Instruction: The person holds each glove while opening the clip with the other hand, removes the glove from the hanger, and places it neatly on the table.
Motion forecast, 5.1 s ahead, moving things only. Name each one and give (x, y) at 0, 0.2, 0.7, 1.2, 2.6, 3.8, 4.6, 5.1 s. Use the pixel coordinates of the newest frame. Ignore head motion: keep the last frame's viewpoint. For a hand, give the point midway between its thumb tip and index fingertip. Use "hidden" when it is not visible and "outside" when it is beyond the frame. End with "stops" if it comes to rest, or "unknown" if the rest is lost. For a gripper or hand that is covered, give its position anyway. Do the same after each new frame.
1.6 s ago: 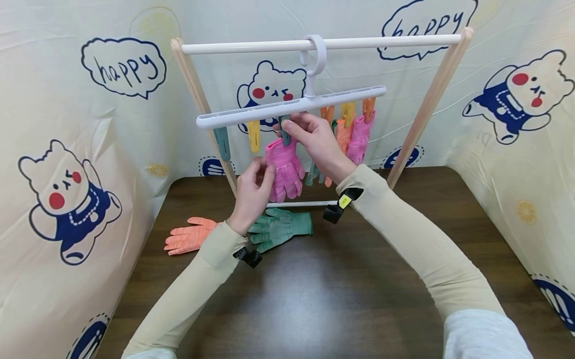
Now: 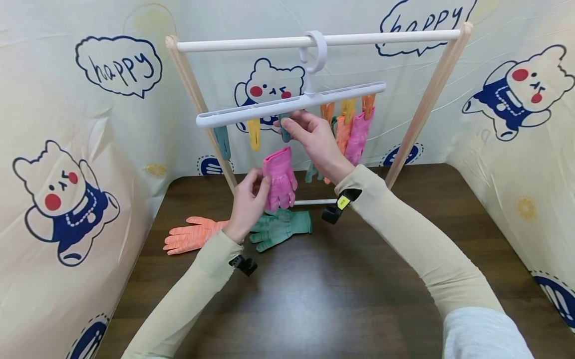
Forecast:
pink knit glove: (279, 178) (279, 180) (276, 184) (277, 186) (296, 201) (334, 203) (366, 221) (353, 229)
left hand: (262, 177) (261, 178) (261, 181) (261, 184) (283, 199) (321, 206) (350, 222) (351, 241)
right hand: (274, 118) (273, 118) (276, 118) (290, 127) (343, 169) (365, 191) (375, 192) (378, 193)

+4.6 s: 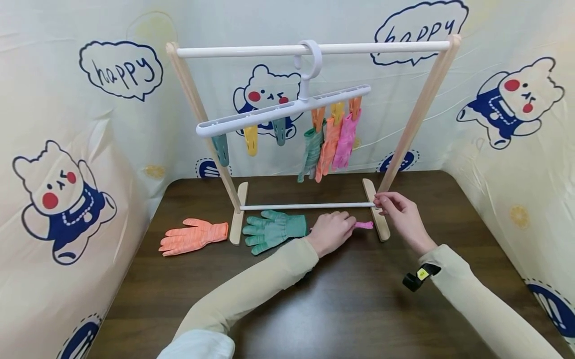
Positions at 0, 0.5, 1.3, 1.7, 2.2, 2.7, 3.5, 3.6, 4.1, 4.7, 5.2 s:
pink knit glove: (361, 225) (348, 233) (345, 227) (345, 223) (345, 223) (345, 224) (339, 228) stops
left hand: (345, 226) (346, 245) (341, 240) (340, 238) (340, 236) (338, 234) (323, 227) (320, 225) (313, 211) (302, 187) (295, 161)
right hand: (370, 196) (373, 198) (373, 207) (374, 210) (374, 211) (370, 208) (356, 195) (355, 193) (348, 184) (344, 173) (335, 159)

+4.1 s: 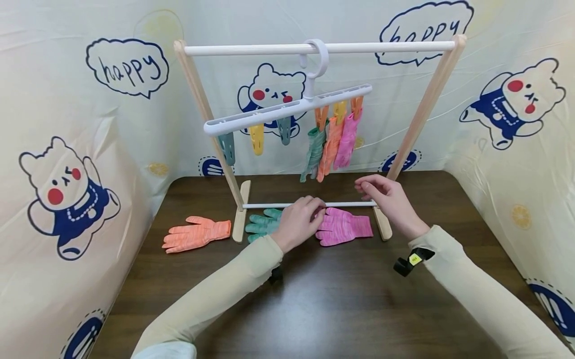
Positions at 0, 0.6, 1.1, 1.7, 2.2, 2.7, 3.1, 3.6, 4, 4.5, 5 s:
green knit glove: (314, 153) (314, 153) (314, 153) (315, 148) (314, 149) (312, 155) (311, 159) (309, 165) stops
left hand: (317, 210) (306, 186) (299, 160) (306, 144) (305, 145) (301, 146) (301, 148) (300, 151) (300, 153) stops
right hand: (351, 183) (348, 172) (339, 157) (334, 146) (324, 144) (317, 146) (321, 135) (317, 124) (311, 116) stops

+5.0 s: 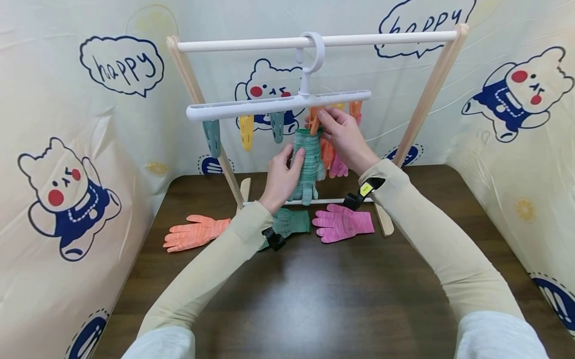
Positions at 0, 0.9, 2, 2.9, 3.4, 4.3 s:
green knit glove: (308, 165) (312, 167) (306, 181) (299, 191) (295, 201) (296, 222)
left hand: (295, 152) (296, 158) (294, 173) (287, 182) (285, 191) (286, 214)
right hand: (308, 108) (311, 108) (313, 108) (318, 127) (328, 147) (333, 180)

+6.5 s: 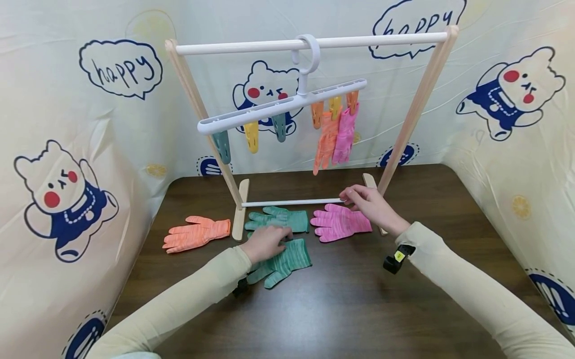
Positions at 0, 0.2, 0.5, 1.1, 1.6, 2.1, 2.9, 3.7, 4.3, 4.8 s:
left hand: (280, 244) (282, 242) (284, 242) (284, 247) (284, 248) (291, 236) (297, 199) (306, 172) (312, 151) (317, 134)
right hand: (336, 194) (336, 195) (337, 196) (337, 197) (339, 196) (340, 190) (346, 161) (342, 135) (338, 116) (334, 108)

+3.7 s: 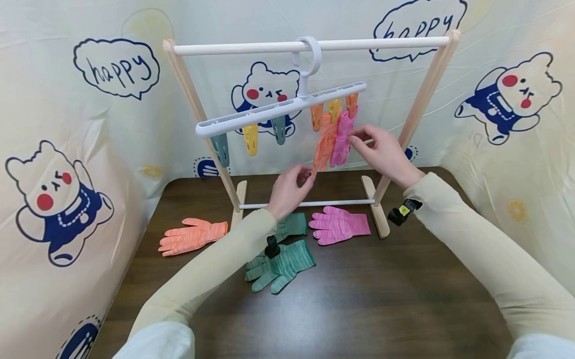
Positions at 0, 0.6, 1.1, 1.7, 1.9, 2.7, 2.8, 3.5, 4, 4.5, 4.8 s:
orange knit glove: (324, 144) (324, 144) (328, 142) (327, 149) (325, 149) (320, 159) (320, 160) (318, 165) (318, 165) stops
left hand: (305, 175) (311, 153) (317, 136) (319, 135) (317, 136) (309, 139) (309, 139) (309, 142) stops
right hand: (342, 137) (338, 118) (334, 111) (332, 114) (331, 118) (327, 111) (326, 110) stops

